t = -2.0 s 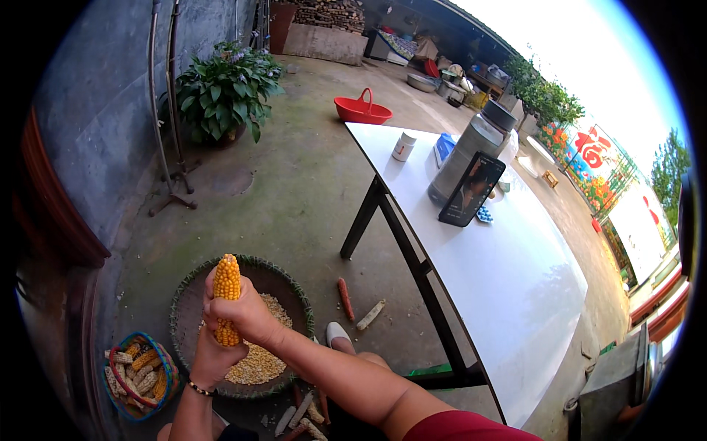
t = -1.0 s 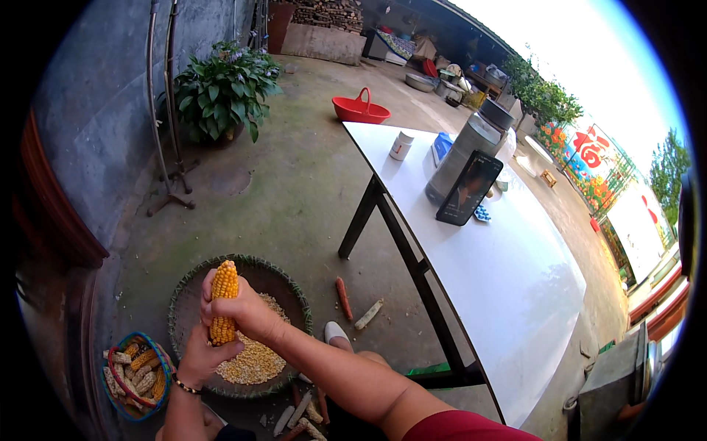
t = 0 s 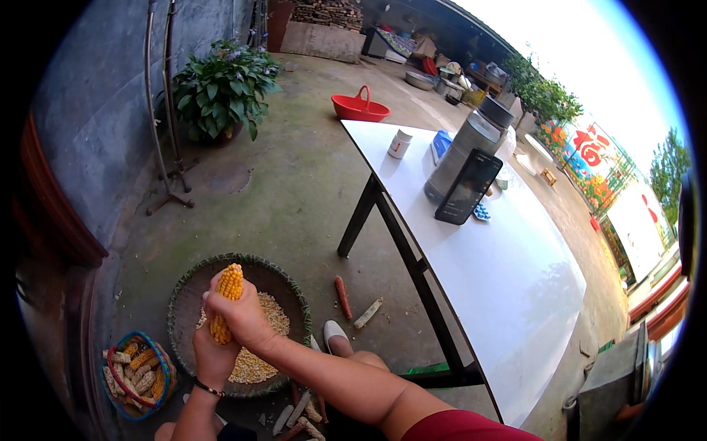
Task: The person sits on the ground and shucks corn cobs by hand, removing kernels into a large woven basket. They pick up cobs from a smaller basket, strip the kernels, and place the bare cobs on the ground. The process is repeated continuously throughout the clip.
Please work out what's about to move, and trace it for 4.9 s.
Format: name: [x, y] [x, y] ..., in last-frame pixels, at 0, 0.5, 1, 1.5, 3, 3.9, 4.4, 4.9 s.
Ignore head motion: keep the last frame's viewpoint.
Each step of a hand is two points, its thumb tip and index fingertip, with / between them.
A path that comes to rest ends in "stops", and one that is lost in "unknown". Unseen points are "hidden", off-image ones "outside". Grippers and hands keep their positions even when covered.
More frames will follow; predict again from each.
left hand: [245, 330]/[227, 309] [246, 333]/[231, 314] [240, 343]/[234, 330] [242, 354]/[233, 330] [242, 345]/[236, 333] [247, 355]/[239, 344] [247, 340]/[236, 329] [242, 345]/[236, 329]
right hand: [205, 295]/[211, 294] [206, 296]/[212, 294] [206, 306]/[207, 300] [205, 318]/[208, 306] [206, 299]/[211, 294] [205, 311]/[210, 303] [199, 307]/[207, 300] [199, 316]/[204, 309]

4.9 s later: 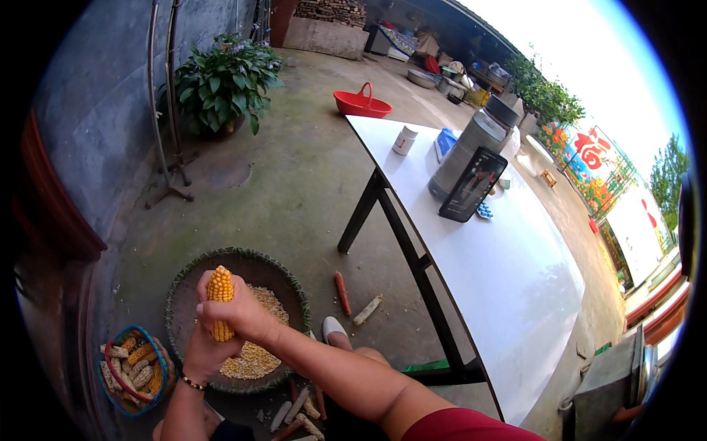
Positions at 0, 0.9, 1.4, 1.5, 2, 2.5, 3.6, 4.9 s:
yellow corn cob: [221, 304] [224, 301] [224, 303] [223, 303] [226, 304] [227, 300] [235, 297] [242, 288]
left hand: [242, 341]/[236, 324] [241, 330]/[231, 316] [243, 349]/[234, 326] [243, 347]/[235, 324] [242, 341]/[237, 331] [244, 330]/[234, 316] [241, 324]/[228, 314] [231, 320]/[216, 295]
right hand: [200, 310]/[205, 303] [205, 297]/[210, 291] [210, 311]/[210, 300] [208, 306]/[210, 296] [210, 290]/[216, 286] [209, 288]/[215, 285] [217, 281]/[225, 280] [260, 252]/[264, 250]

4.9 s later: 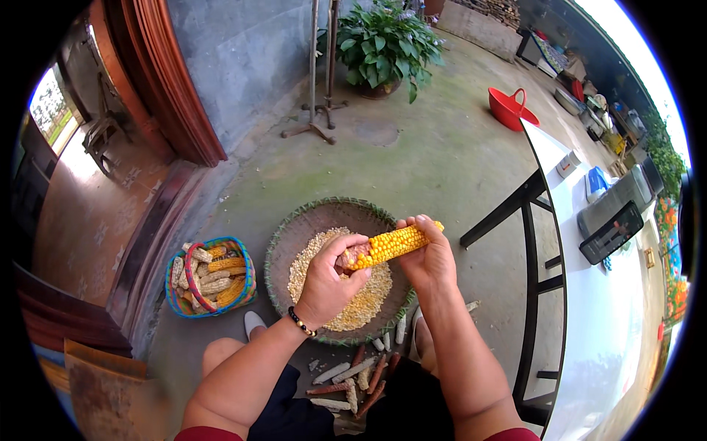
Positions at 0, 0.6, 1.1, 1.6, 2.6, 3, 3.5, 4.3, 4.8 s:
yellow corn cob: [391, 244] [405, 251] [407, 251] [414, 250] [414, 245] [419, 249] [415, 248] [410, 250] [409, 252]
left hand: [368, 270]/[364, 240] [375, 274]/[386, 270] [380, 266]/[387, 282] [381, 273]/[390, 273] [373, 283]/[388, 278] [379, 283]/[397, 279] [380, 281]/[395, 280] [375, 279]/[389, 284] [381, 280]/[390, 290]

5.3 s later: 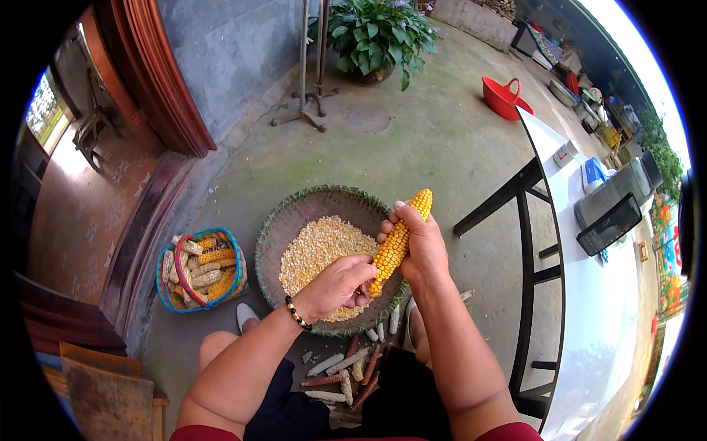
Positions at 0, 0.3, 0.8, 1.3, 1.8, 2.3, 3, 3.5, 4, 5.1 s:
yellow corn cob: [398, 243] [396, 242] [390, 240] [395, 228] [387, 232] [398, 230] [399, 237] [400, 237] [397, 231] [392, 230]
left hand: [373, 268]/[378, 281] [368, 265]/[379, 277] [361, 270]/[375, 276] [363, 253]/[368, 271] [336, 237]/[346, 265] [359, 245]/[356, 267] [347, 245]/[352, 268] [338, 235]/[358, 263] [357, 248]/[345, 265] [361, 246]/[355, 273]
right hand: [399, 202]/[401, 206] [399, 202]/[402, 207] [387, 204]/[393, 206] [395, 201]/[402, 205] [392, 206]/[398, 211] [403, 203]/[408, 209] [403, 210]/[417, 212] [411, 205]/[421, 209] [417, 202]/[418, 208] [422, 204]/[411, 208]

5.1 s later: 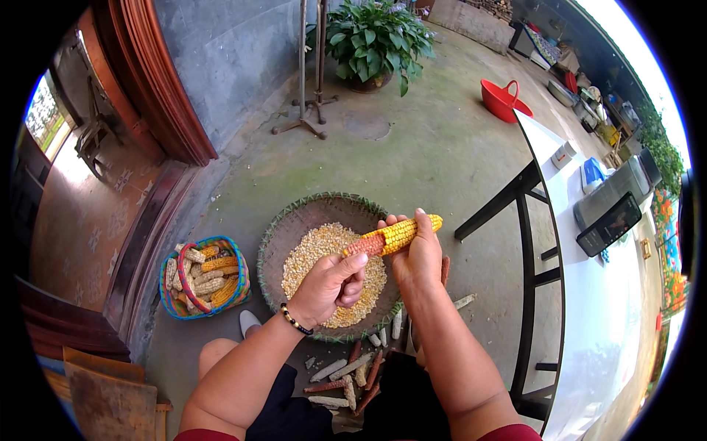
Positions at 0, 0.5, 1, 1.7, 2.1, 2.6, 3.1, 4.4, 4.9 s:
yellow corn cob: [391, 237] [391, 236] [389, 228] [385, 226] [389, 229] [401, 238] [398, 239] [384, 233] [354, 237]
left hand: [360, 253]/[355, 280] [360, 267]/[352, 277] [351, 251]/[354, 263] [342, 251]/[351, 258] [340, 252]/[352, 258] [354, 264]/[364, 277] [348, 265]/[362, 255] [331, 254]/[343, 238] [306, 226]/[331, 233]
right hand: [421, 210]/[410, 215] [422, 208]/[413, 213] [416, 210]/[412, 210] [410, 205]/[411, 211] [418, 210]/[406, 209] [431, 204]/[423, 207] [418, 210]/[420, 209] [411, 224]/[414, 210] [376, 242]/[373, 222]

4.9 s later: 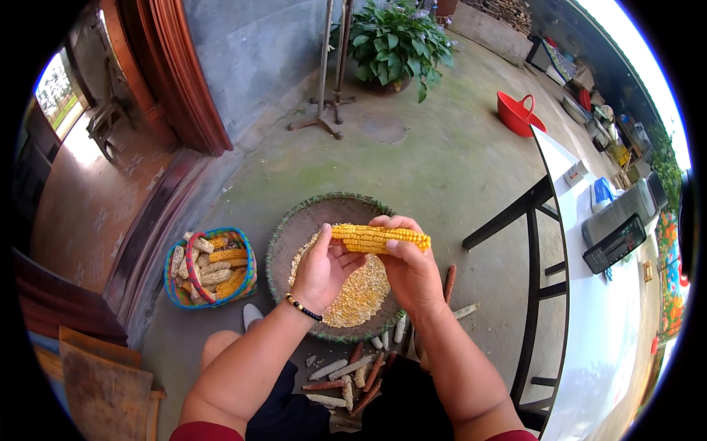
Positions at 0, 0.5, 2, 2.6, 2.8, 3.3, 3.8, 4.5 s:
yellow corn cob: [372, 238] [340, 261] [338, 269] [338, 269] [339, 269] [336, 273] stops
left hand: [325, 223]/[348, 233] [317, 221]/[342, 230] [332, 229]/[340, 241] [326, 228]/[339, 237] [336, 231]/[344, 234] [329, 232]/[338, 239] [330, 234]/[339, 242] [338, 242]/[344, 247]
right hand: [395, 244]/[393, 225] [336, 266]/[332, 263] [338, 271]/[345, 248] [339, 269]/[345, 244] [346, 271]/[344, 254] [341, 270]/[342, 254] [339, 272]/[341, 254] [346, 270]/[341, 257]

